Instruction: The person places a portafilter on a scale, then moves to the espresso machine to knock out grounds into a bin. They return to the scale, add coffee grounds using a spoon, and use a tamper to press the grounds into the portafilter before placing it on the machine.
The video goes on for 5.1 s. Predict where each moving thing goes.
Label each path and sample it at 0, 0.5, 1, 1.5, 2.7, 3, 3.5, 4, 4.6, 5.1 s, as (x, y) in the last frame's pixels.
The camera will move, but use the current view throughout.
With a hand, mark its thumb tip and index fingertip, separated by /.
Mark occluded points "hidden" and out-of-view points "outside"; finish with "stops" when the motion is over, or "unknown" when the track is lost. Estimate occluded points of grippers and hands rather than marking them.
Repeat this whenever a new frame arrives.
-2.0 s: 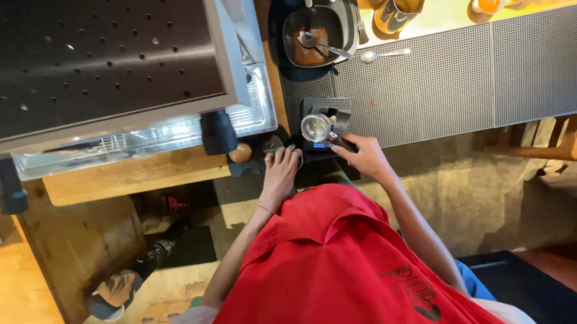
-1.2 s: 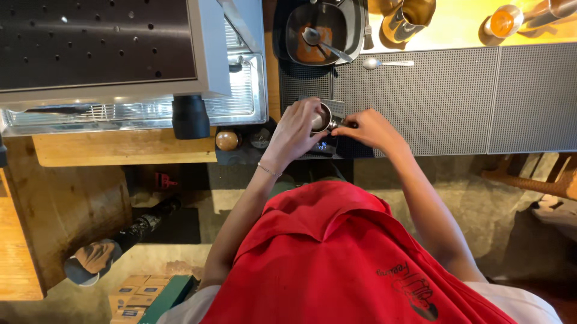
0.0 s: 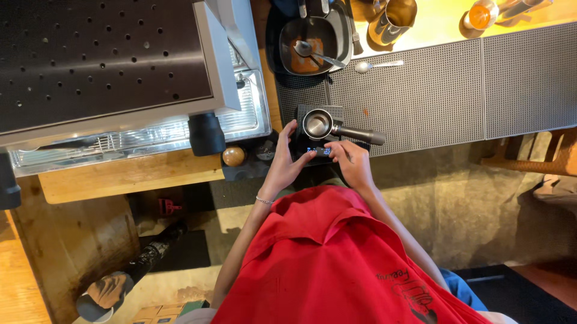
steel portafilter with black handle: (337, 130) (337, 130) (337, 130) (335, 126) (325, 50) (317, 16) (314, 10) (314, 13) stops
metal dosing ring: (317, 124) (317, 124) (317, 124) (317, 124) (319, 24) outside stops
left hand: (314, 152)/(293, 121) (312, 153)/(293, 123) (316, 150)/(296, 120) (317, 148)/(296, 115) (290, 102)/(291, 85) (293, 103)/(289, 85) (293, 103)/(289, 86) (291, 115)/(286, 99) (290, 128)/(287, 111) (294, 142)/(292, 127)
right hand: (333, 144)/(327, 146) (338, 139)/(328, 143) (342, 134)/(333, 138) (346, 124)/(344, 119) (324, 74)/(329, 78) (314, 38)/(316, 44) (311, 30)/(311, 35) (312, 34)/(312, 37) (313, 62)/(329, 41) (317, 151)/(311, 139)

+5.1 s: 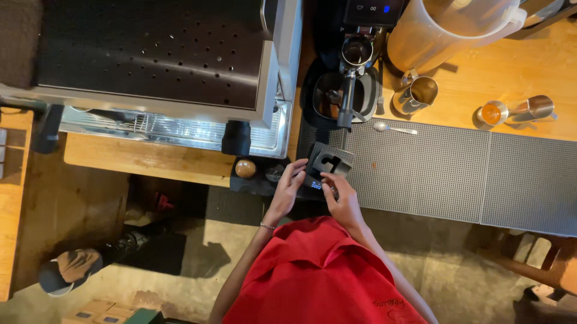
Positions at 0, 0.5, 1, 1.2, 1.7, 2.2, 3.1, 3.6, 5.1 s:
left hand: (304, 172)/(306, 159) (305, 193)/(306, 181) (301, 198)/(302, 185) (289, 202)/(291, 189) (273, 202)/(278, 189) (275, 199)/(280, 187) (285, 196)/(289, 184) (284, 197)/(287, 184) (292, 193)/(297, 181)
right hand: (323, 186)/(320, 174) (323, 199)/(318, 192) (316, 199)/(311, 192) (303, 202)/(298, 194) (286, 202)/(284, 194) (288, 201)/(287, 193) (303, 195)/(300, 188) (302, 197)/(298, 191) (305, 193)/(303, 185)

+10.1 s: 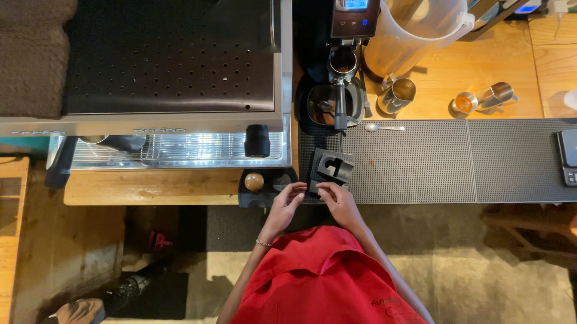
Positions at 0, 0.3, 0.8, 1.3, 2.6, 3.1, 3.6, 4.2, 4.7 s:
left hand: (304, 194)/(306, 184) (302, 195)/(304, 185) (292, 196)/(295, 186) (294, 196)/(296, 185) (279, 198)/(282, 187) (250, 208)/(253, 198) (211, 220)/(214, 211) (198, 214)/(200, 205) (171, 205)/(174, 195)
right hand: (319, 191)/(315, 186) (318, 192)/(313, 187) (308, 193)/(303, 188) (308, 192)/(303, 187) (293, 196)/(289, 191) (263, 204)/(259, 200) (228, 214)/(224, 211) (210, 204)/(206, 200) (188, 197)/(184, 194)

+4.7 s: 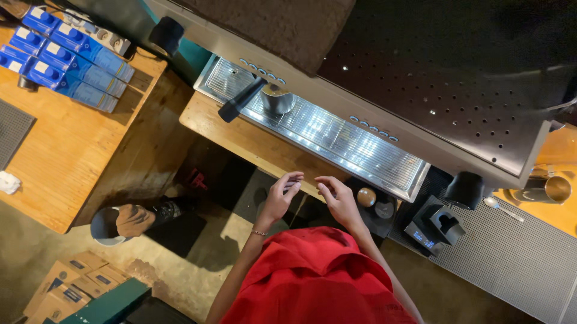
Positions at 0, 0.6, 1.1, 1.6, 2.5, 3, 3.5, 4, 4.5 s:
steel pitcher with espresso: (278, 99) (278, 99) (278, 99) (279, 101) (307, 118) (322, 127) (321, 121) stops
left hand: (300, 183)/(303, 174) (263, 157)/(270, 149) (254, 134)/(259, 121) (258, 106)/(251, 79) (288, 130)/(286, 99) (301, 137)/(303, 110) (273, 136)/(277, 116) (221, 127)/(225, 109) (256, 103)/(258, 79)
right hand: (319, 185)/(315, 179) (280, 159)/(278, 153) (277, 142)/(280, 134) (269, 111)/(297, 94) (302, 122)/(330, 108) (316, 134)/(344, 121) (305, 142)/(326, 140) (260, 115)/(269, 112) (276, 131)/(282, 128)

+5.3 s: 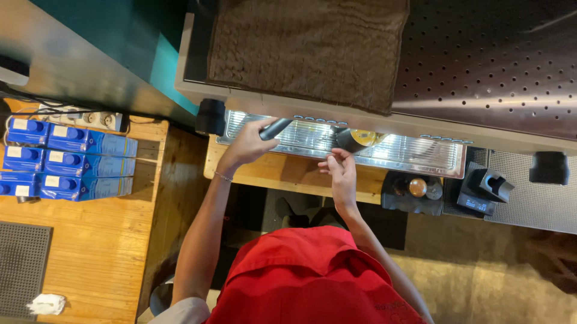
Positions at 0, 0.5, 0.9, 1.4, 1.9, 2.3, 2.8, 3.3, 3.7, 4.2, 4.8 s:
steel portafilter with black handle: (279, 126) (294, 142) (288, 163) (272, 185) (207, 248) (176, 279) (167, 290) (150, 309) (163, 305) (165, 304) (168, 303)
brown and grey cloth: (189, 287) (189, 287) (189, 287) (189, 287) (189, 287) (194, 283) (188, 293) (203, 298) (200, 303) (203, 301) (191, 299)
left hand: (278, 144)/(283, 122) (289, 175)/(285, 150) (294, 196)/(280, 177) (259, 214)/(255, 206) (185, 286)/(190, 277) (166, 295)/(164, 294) (163, 316)/(168, 316) outside/(169, 323) outside outside/(175, 315) outside
right hand: (332, 158)/(333, 151) (306, 157)/(301, 151) (285, 178)/(277, 174) (268, 200)/(262, 200) (203, 265)/(204, 265) (171, 297)/(176, 295) (162, 308)/(168, 305) (151, 323)/(153, 316) (163, 319)/(168, 305) (164, 318)/(164, 306) (160, 309)/(168, 312)

